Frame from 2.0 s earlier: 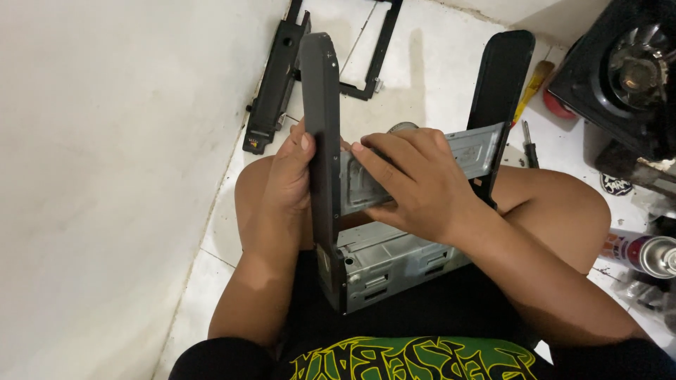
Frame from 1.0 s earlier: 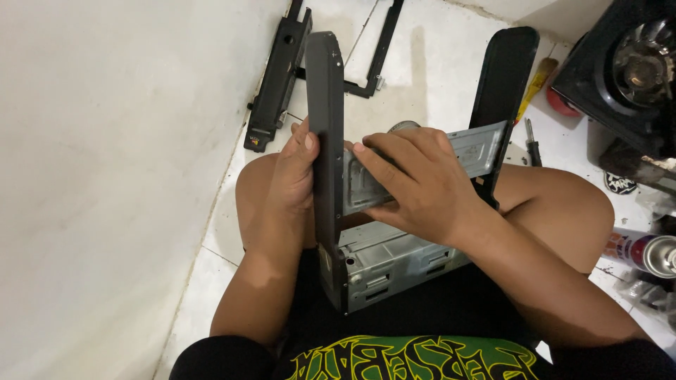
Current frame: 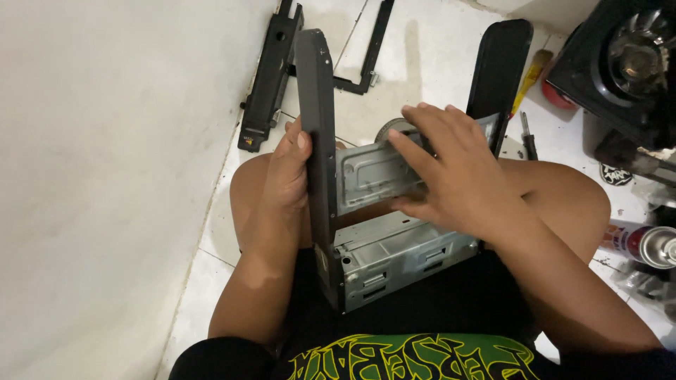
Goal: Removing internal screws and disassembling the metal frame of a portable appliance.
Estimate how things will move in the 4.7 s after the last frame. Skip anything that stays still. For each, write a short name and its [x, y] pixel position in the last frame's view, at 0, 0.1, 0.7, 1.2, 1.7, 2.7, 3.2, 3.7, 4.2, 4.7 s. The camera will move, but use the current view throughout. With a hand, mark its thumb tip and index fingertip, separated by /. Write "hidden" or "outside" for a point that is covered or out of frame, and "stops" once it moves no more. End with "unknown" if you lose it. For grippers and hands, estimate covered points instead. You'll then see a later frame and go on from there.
portable stove metal frame with black side panels: [410, 176] [408, 175] [412, 175] [411, 168] [401, 161] [410, 159] [423, 166] [413, 167] [419, 171] [419, 162]
left hand: [302, 137]/[328, 116] [301, 136]/[326, 113] [305, 139]/[329, 110] [299, 138]/[337, 130] [298, 144]/[307, 120] [295, 141]/[307, 123] [318, 147]/[340, 131] [316, 143]/[335, 136] [309, 150]/[338, 140] [318, 155]/[342, 128]
right hand: [398, 204]/[390, 134] [408, 195]/[397, 133] [442, 188]/[441, 116] [463, 179]/[458, 117] [446, 173]/[449, 112] [496, 138]/[483, 115] [503, 137]/[558, 76] [432, 161]/[419, 117] [423, 171]/[409, 130] [388, 201]/[367, 116]

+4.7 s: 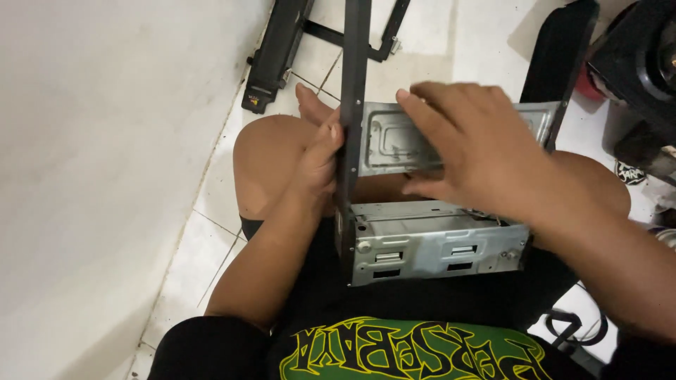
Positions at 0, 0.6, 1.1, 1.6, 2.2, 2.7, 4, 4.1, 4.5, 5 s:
portable stove metal frame with black side panels: [452, 146] [458, 149] [459, 149] [462, 151] [459, 157] [457, 157] [463, 149] [462, 149] [463, 149] [469, 147]
left hand: [338, 129]/[364, 100] [345, 134]/[367, 104] [347, 133]/[364, 99] [351, 137]/[371, 103] [342, 146]/[363, 120] [340, 144]/[364, 116] [346, 137]/[368, 112] [347, 136]/[368, 110] [347, 134]/[369, 110] [354, 139]/[376, 105]
right hand: [413, 186]/[403, 89] [407, 178]/[403, 99] [405, 175]/[404, 98] [403, 184]/[411, 103] [614, 165]/[617, 159] [575, 142]/[572, 131] [551, 133]/[555, 129] [552, 134]/[556, 129] [551, 137]/[557, 132] [605, 147]/[605, 141]

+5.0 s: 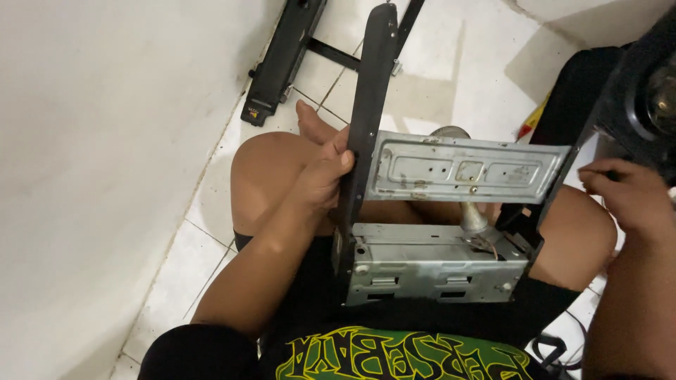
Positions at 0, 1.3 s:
portable stove metal frame with black side panels: [463, 176] [447, 187]
left hand: [353, 159]/[375, 127] [355, 187]/[375, 135]
right hand: [586, 181]/[586, 175] [473, 134]/[485, 124]

